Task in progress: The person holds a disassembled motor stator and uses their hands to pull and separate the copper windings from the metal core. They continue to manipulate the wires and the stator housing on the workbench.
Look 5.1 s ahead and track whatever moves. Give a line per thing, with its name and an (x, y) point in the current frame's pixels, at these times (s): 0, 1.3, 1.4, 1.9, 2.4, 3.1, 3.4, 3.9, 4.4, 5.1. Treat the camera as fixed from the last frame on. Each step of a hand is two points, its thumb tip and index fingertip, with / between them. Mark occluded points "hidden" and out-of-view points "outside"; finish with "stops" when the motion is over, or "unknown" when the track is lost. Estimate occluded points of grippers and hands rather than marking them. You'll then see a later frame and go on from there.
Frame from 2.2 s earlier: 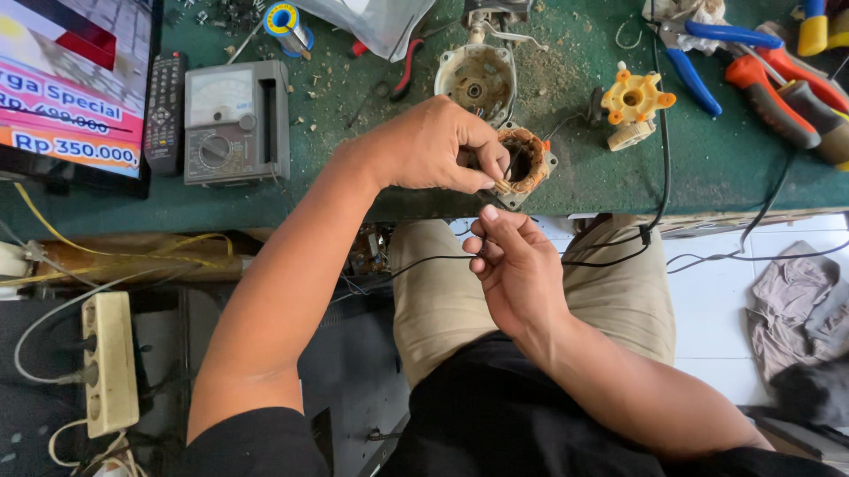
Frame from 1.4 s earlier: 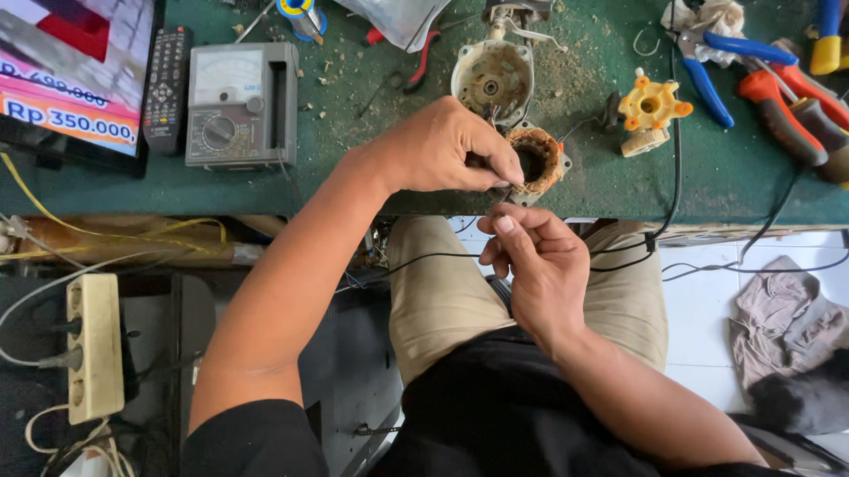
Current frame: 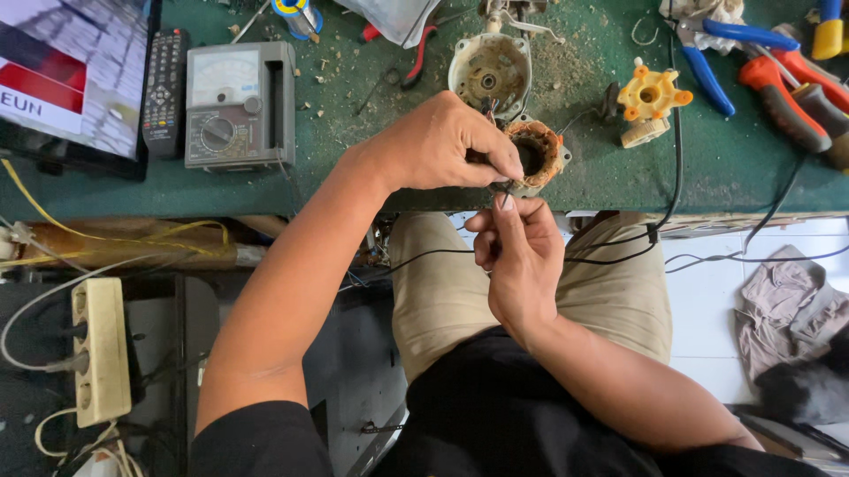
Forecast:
black zip tie: (505, 197) (509, 180) (508, 180) (514, 174) (501, 176) (500, 184) (511, 173) (501, 180) (508, 174) (506, 203)
left hand: (501, 174)/(518, 177) (500, 179)/(522, 177) (501, 176)/(521, 176) (493, 177)/(520, 175) (496, 174)/(517, 181) (502, 178)/(517, 153) (498, 178)/(511, 148) (495, 177)/(512, 163) (493, 173)/(495, 180) (496, 175)/(507, 139)
right hand: (507, 197)/(499, 209) (522, 176)/(533, 187) (522, 173)/(532, 181) (552, 159)/(559, 159) (536, 162)/(543, 161) (518, 175)/(525, 182) (542, 159)/(546, 154) (515, 158)/(526, 162) (534, 152)/(535, 151) (513, 184)/(523, 182)

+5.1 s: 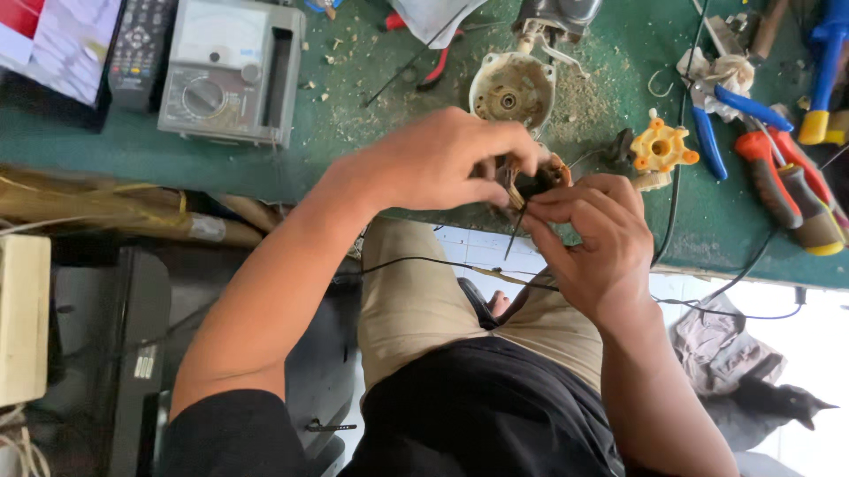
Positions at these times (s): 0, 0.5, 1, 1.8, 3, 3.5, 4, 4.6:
left hand: (508, 199)/(528, 166) (520, 152)/(513, 166) (511, 164)/(508, 159) (504, 174)/(499, 179) (504, 47)/(503, 40) (539, 15)/(565, 1) (547, 41)/outside (553, 42)/outside
right hand: (523, 211)/(534, 211) (517, 234)/(552, 195) (531, 226)/(555, 198) (533, 221)/(555, 169) (554, 96)/(546, 106) (581, 87)/(578, 74) (562, 65)/(552, 88) (546, 75)/(560, 105)

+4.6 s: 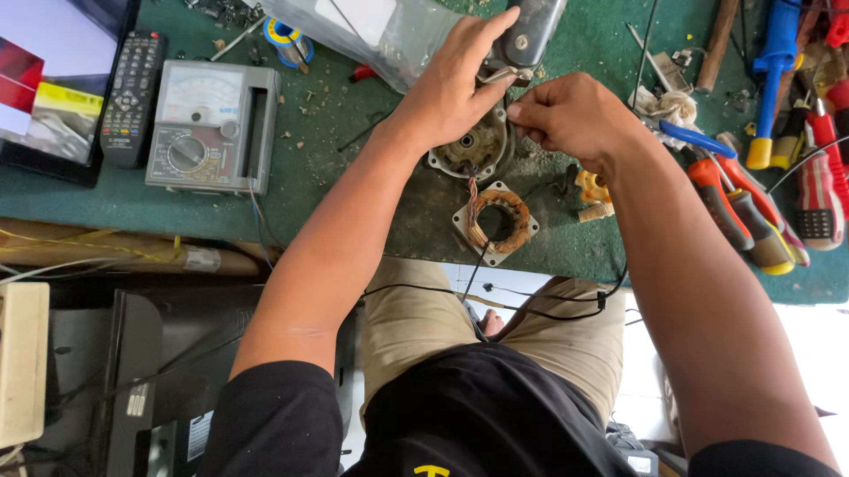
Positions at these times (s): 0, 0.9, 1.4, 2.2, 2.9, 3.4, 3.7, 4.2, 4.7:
left hand: (514, 80)/(514, 15) (522, 79)/(513, 16) (515, 85)/(513, 29) (461, 220)/(468, 203) (465, 206)/(461, 196) (476, 196)/(472, 200) (477, 201)/(472, 202) (484, 200)/(476, 200) (486, 197)/(474, 203)
right hand: (508, 111)/(521, 138) (466, 162)/(445, 162) (476, 157)/(460, 162) (499, 176)/(475, 186) (511, 200)/(488, 178) (533, 246)/(511, 213) (528, 246)/(502, 203) (520, 247)/(499, 205) (516, 249)/(498, 207)

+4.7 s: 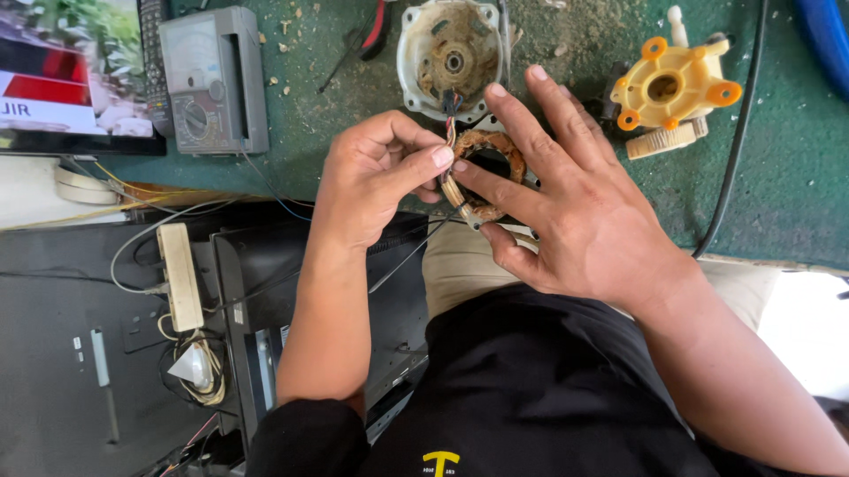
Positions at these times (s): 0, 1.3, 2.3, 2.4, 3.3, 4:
motor stator with copper windings: (488, 174) (472, 163) (466, 175) (467, 173) (457, 198) (440, 218)
black zip tie: (406, 258) (418, 244) (431, 189) (439, 190) (422, 227) hidden
blue-handled wire cutters: (825, 40) (825, 40) (825, 40) (825, 40) outside (524, 260)
left hand: (448, 152)/(439, 159) (440, 213)/(441, 202) (446, 217)/(444, 206) (447, 215)/(438, 209) (436, 213)/(444, 198) (432, 216)/(440, 201)
right hand: (483, 222)/(456, 167) (432, 222)/(432, 224) (437, 179)/(450, 197) (448, 182)/(451, 194) outside (484, 279)/(501, 235)

